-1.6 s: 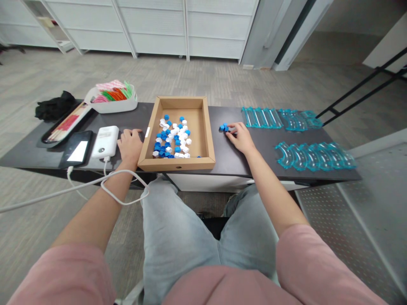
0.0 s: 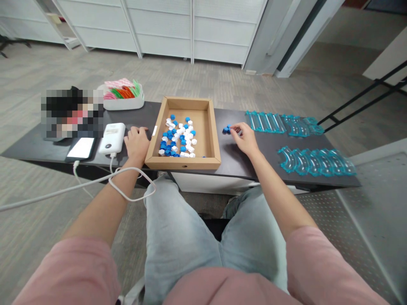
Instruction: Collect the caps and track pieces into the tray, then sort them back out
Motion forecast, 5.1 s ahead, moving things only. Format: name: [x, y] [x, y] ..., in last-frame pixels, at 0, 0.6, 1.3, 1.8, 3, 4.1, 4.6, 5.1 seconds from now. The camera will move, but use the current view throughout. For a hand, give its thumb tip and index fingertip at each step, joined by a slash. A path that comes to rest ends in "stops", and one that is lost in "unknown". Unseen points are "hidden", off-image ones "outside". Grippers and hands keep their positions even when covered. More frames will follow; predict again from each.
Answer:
white cap: hidden [196, 127] [228, 146] hidden [228, 146] stops
white cap: hidden hidden hidden [192, 143] [233, 144] stops
white cap: hidden hidden hidden hidden hidden [236, 128] [241, 145] [238, 146]
right hand: [229, 131]/[227, 130] [197, 131]/[192, 129] [230, 146]/[235, 147] [189, 147]/[194, 148] [235, 145]/[236, 138] [232, 131]/[235, 128] [239, 148]/[240, 146] [237, 148]/[236, 147]

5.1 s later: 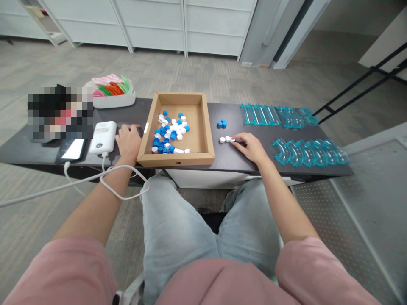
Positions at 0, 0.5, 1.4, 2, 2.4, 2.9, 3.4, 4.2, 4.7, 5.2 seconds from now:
white cap: hidden hidden [178, 135] [180, 126] [215, 134] [227, 145] stops
white cap: hidden hidden hidden hidden hidden hidden hidden [186, 122] [223, 151] [221, 152]
left hand: [140, 132]/[138, 128] [142, 133]/[139, 129] [180, 137]/[182, 138] [181, 125]/[181, 128] [215, 136]/[212, 134] [228, 145]/[230, 145] [185, 129]/[184, 124] [189, 124]/[189, 123] [225, 151]/[227, 150] [201, 129]/[199, 131]

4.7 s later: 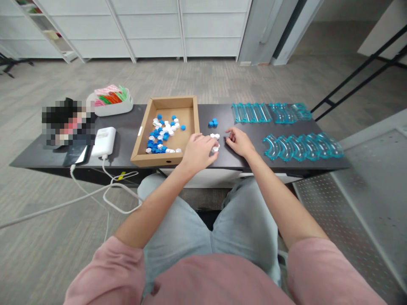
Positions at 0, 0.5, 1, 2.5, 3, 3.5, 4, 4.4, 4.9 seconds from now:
white cap: hidden hidden hidden [176, 124] [186, 119] [232, 130] [224, 136] [220, 141] [220, 140]
left hand: [214, 149]/[216, 147] [188, 129]/[188, 131] [139, 129]/[138, 125] [140, 139]/[142, 130] stops
right hand: [226, 139]/[224, 134] [224, 137]/[224, 134] [220, 153]/[218, 148] [177, 126]/[174, 124] [187, 121]/[181, 121] [228, 129]/[231, 128] [224, 138]/[226, 136] [221, 144]/[224, 140] [222, 136]/[227, 138]

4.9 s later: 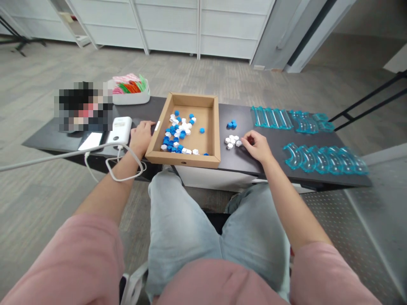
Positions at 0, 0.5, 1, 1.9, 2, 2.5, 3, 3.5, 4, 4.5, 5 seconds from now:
white cap: hidden [189, 131] [217, 119] [244, 140] [241, 139] stops
white cap: hidden hidden hidden hidden hidden hidden [195, 146] [203, 136] [250, 140] [244, 142] [242, 143]
white cap: hidden hidden hidden hidden hidden hidden [198, 151] [201, 146] [198, 142] stops
right hand: [241, 139]/[245, 142] [191, 132]/[189, 130] [217, 124]/[220, 117] [246, 145]/[247, 141] [247, 145]/[245, 143] [240, 137]/[240, 135] [198, 149]/[194, 148] [205, 140]/[199, 137] [246, 141]/[252, 140] [246, 150]/[248, 148] [244, 140]/[247, 141]

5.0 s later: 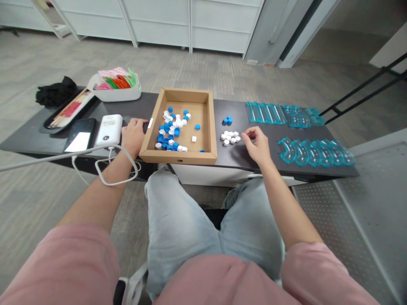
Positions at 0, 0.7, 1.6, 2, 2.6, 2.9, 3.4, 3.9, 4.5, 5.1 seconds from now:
white cap: [194, 139] [204, 126] [230, 142] stops
white cap: [184, 149] [184, 149] [184, 149] [184, 149] [184, 149] [209, 125] [238, 146] [234, 141] stops
right hand: [240, 135]/[243, 136] [204, 129]/[202, 127] [233, 151]/[235, 152] [223, 142]/[224, 142] [182, 147]/[185, 147] [206, 127]/[208, 124] [238, 147]/[241, 145] [238, 149]/[240, 151] [194, 119]/[191, 118] [190, 115]/[187, 112]

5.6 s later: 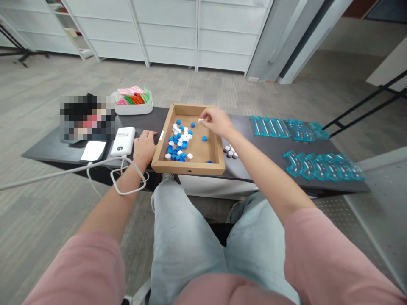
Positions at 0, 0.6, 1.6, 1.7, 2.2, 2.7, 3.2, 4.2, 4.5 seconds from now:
white cap: [201, 121] [249, 156] [245, 155] stops
white cap: [189, 156] [189, 156] [189, 156] [189, 157] [227, 133] [250, 151] stops
blue cap: hidden hidden hidden hidden hidden hidden hidden [209, 143] [255, 137]
right hand: [202, 122]/[201, 121] [246, 160]/[250, 157] [201, 150]/[199, 150] [192, 154]/[187, 153] [224, 134]/[224, 134] [255, 149]/[256, 151] [255, 150]/[257, 154] [206, 148]/[205, 142] [250, 139]/[253, 133]

